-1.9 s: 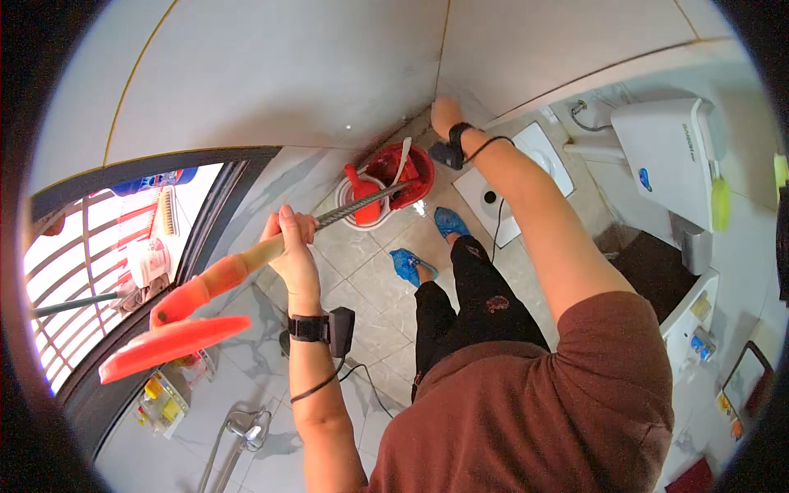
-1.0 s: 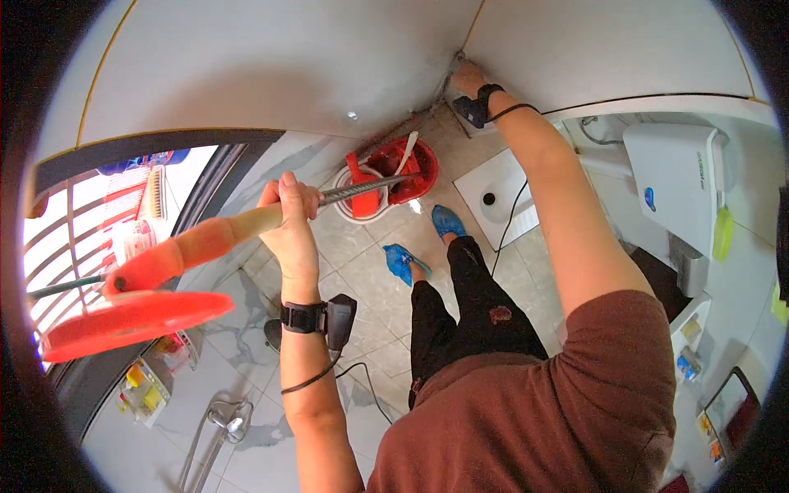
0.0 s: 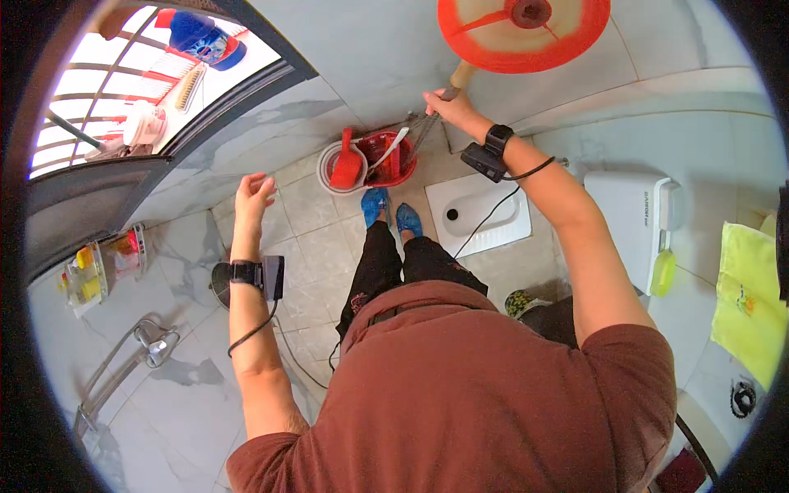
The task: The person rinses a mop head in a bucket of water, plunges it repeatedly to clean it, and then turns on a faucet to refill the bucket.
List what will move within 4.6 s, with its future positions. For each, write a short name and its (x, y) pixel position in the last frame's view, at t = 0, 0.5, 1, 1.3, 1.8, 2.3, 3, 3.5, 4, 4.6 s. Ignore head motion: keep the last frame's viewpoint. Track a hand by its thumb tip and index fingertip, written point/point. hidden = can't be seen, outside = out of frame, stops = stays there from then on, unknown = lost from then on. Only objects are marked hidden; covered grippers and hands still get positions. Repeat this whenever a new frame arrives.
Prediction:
spin mop pole with bare orange disc: (454, 89) (480, 65) (479, 63) (477, 67) (472, 70) (241, 253) stops
red-handled mop with round brush head: hidden (247, 277) (247, 277) (247, 277) (247, 277) (247, 277) (247, 277) (247, 277) (197, 314) (164, 302)
left hand: (271, 178)/(266, 173) (245, 219)/(238, 214) (270, 226)/(264, 218) (263, 265)/(259, 260) (270, 290)/(270, 290) (276, 307)/(277, 309) (278, 360)/(282, 360) (276, 383)/(280, 383) (222, 360)/(226, 359) (212, 375)/(214, 372)
right hand: (423, 98)/(431, 109) (441, 69)/(446, 77) (445, 66)/(449, 70) (445, 67)/(448, 71) (450, 70)/(454, 63) (452, 111)/(457, 112) (323, 226)/(314, 205) (226, 284)/(219, 275) (176, 357)/(178, 347) (132, 344)/(138, 341)

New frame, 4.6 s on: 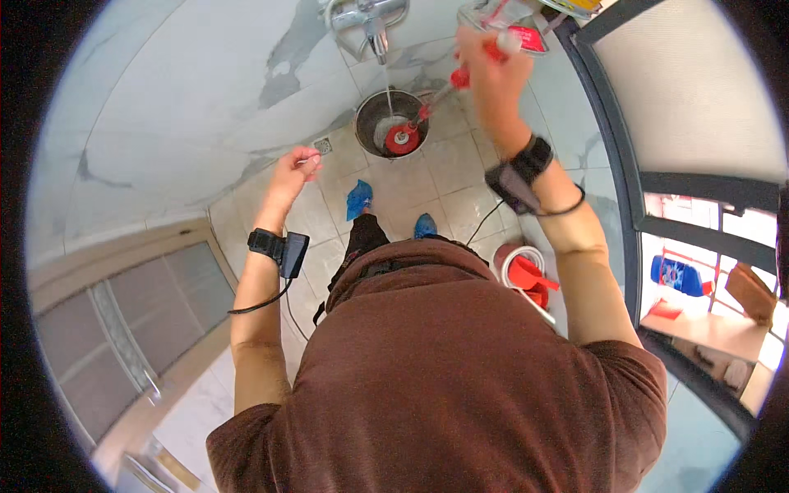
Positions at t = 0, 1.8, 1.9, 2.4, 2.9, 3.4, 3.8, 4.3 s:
red-handled mop with round brush head: (454, 83) (404, 132) (416, 127) (370, 121) (385, 110) (374, 99) (397, 92) (406, 54)
left hand: (316, 157)/(318, 154) (410, 151)/(411, 142) (417, 135)/(422, 125) (391, 128)/(402, 114) (405, 125)/(414, 113) (372, 104)/(379, 93) (410, 107)/(418, 96) (423, 69)/(428, 63)
right hand: (466, 34)/(466, 56) (368, 107)/(377, 122) (373, 86)/(381, 103) (338, 74)/(341, 94) (356, 79)/(360, 93) (305, 32)/(315, 41) (373, 59)/(375, 62) outside/(374, 1)

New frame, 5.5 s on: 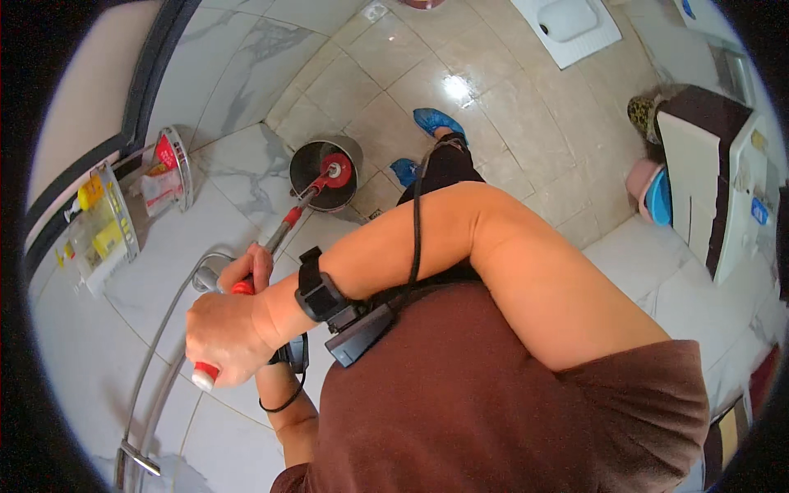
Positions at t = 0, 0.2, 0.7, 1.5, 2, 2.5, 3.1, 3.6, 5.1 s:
red-handled mop with round brush head: (287, 223) (284, 227) (283, 246) (235, 282) (251, 267) (226, 346) (258, 264) (217, 354) (230, 288)
left hand: (259, 258)/(263, 272) (281, 242)/(281, 254) (289, 238)/(284, 243) (249, 241)/(247, 240) (266, 238)/(259, 235) (211, 289)/(198, 281) (269, 234)/(256, 227) (216, 298)/(190, 287) (232, 239)/(219, 242)
right hand: (221, 379)/(226, 364) (242, 336)/(245, 322) (277, 308)/(276, 300) (219, 327)/(224, 319) (238, 303)/(242, 294) (178, 400)/(175, 386) (245, 301)/(251, 292) (174, 401)/(184, 391) (192, 327)/(212, 320)

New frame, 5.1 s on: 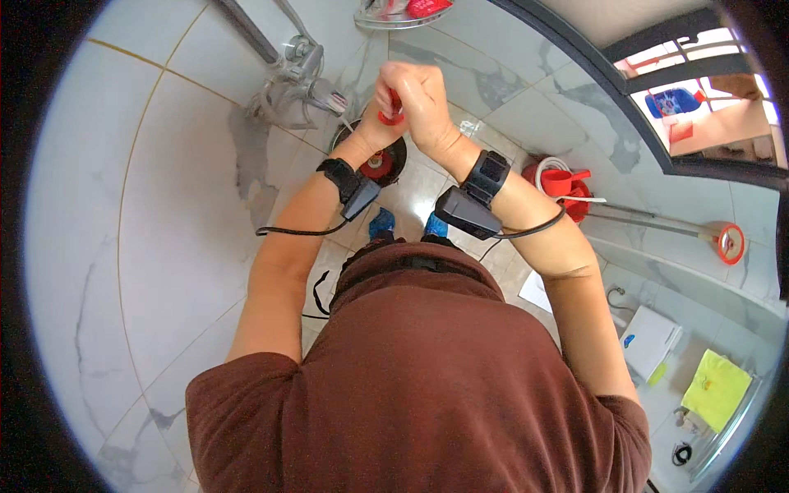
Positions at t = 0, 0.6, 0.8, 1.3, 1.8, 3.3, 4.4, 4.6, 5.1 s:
red-handled mop with round brush head: (390, 118) (328, 155) (316, 154) (349, 145) (314, 158) (320, 167) (322, 174) (316, 186) (326, 173)
left hand: (419, 110)/(409, 92) (339, 158)/(329, 152) (316, 170)/(305, 170) (345, 181)/(329, 187) (328, 159)/(314, 162) (255, 182)/(261, 205) (226, 195)/(244, 215) (222, 202)/(240, 222) (228, 211)/(248, 228)
right hand: (384, 65)/(386, 101) (371, 98)/(365, 104) (362, 113)/(358, 119) (345, 138)/(346, 136) (310, 126)/(319, 138) (321, 191)/(320, 184) (340, 169)/(339, 171) (340, 176)/(343, 180) (347, 154)/(355, 157)

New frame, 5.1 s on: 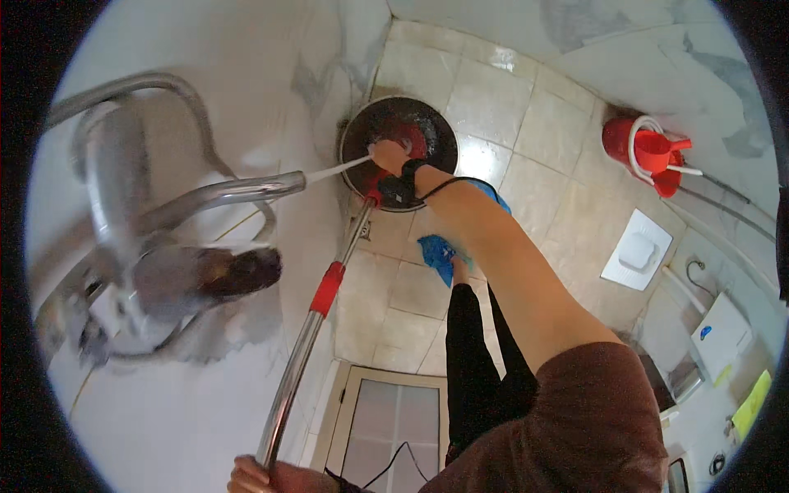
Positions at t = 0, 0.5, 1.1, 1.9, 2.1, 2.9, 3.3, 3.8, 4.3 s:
red-handled mop with round brush head: (328, 288) (283, 451) (426, 295) (559, 309) (583, 271) (582, 251) (576, 275) (575, 332) (623, 380)
stainless steel bucket: (398, 152) (398, 152) (398, 152) (398, 152) (398, 152) (370, 153) (382, 149) (423, 167) (546, 236)
chrome faucet lever: (210, 274) (210, 274) (210, 274) (172, 324) (160, 390) stops
left hand: outside (252, 466)/(270, 470) (392, 400)/(348, 364) (304, 196)/(298, 173) (365, 224)/(366, 219) (337, 193)/(337, 194) (334, 187)/(340, 191) (397, 150)/(391, 164) (548, 217)/(542, 225)
right hand: (363, 157)/(377, 156) (348, 221)/(339, 207) (374, 303)/(396, 283) (543, 321)/(547, 310) (592, 262)/(574, 270) (627, 267)/(616, 285) (592, 286)/(581, 297) (579, 321)/(568, 333) (627, 378)/(621, 383)

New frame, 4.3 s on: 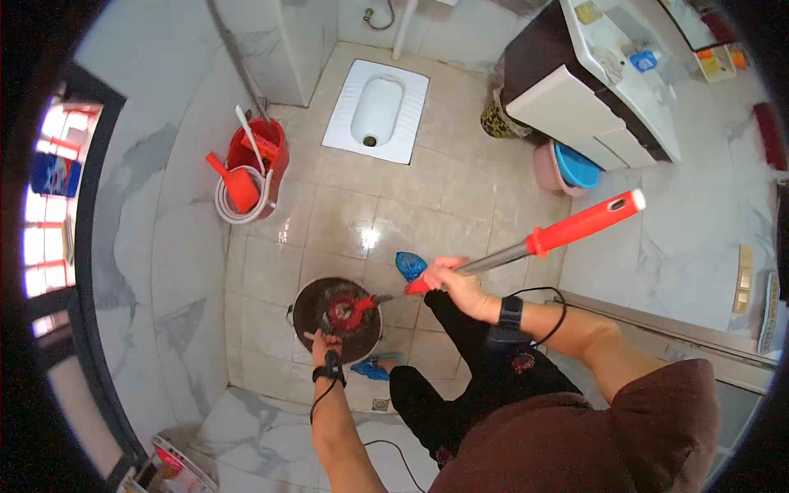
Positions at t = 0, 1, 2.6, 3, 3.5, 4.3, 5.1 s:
red-handled mop with round brush head: (432, 281) (461, 124) (444, 108) (438, 118) (423, 145) (445, 69) (436, 76)
stainless steel bucket: (337, 319) (364, 187) (355, 172) (360, 185) (362, 200) (358, 151) (361, 138)
left hand: (317, 328)/(322, 338) (342, 218)/(348, 215) (378, 163)/(364, 157) (361, 222)/(345, 234) (364, 239)/(359, 243) (365, 170)/(359, 172) (366, 139)/(362, 141)
right hand: (434, 269)/(438, 283) (471, 111)/(476, 125) (448, 111)/(447, 109) (428, 133)/(432, 128) (452, 132)/(454, 129) (481, 56)/(484, 55) (462, 73)/(467, 72)

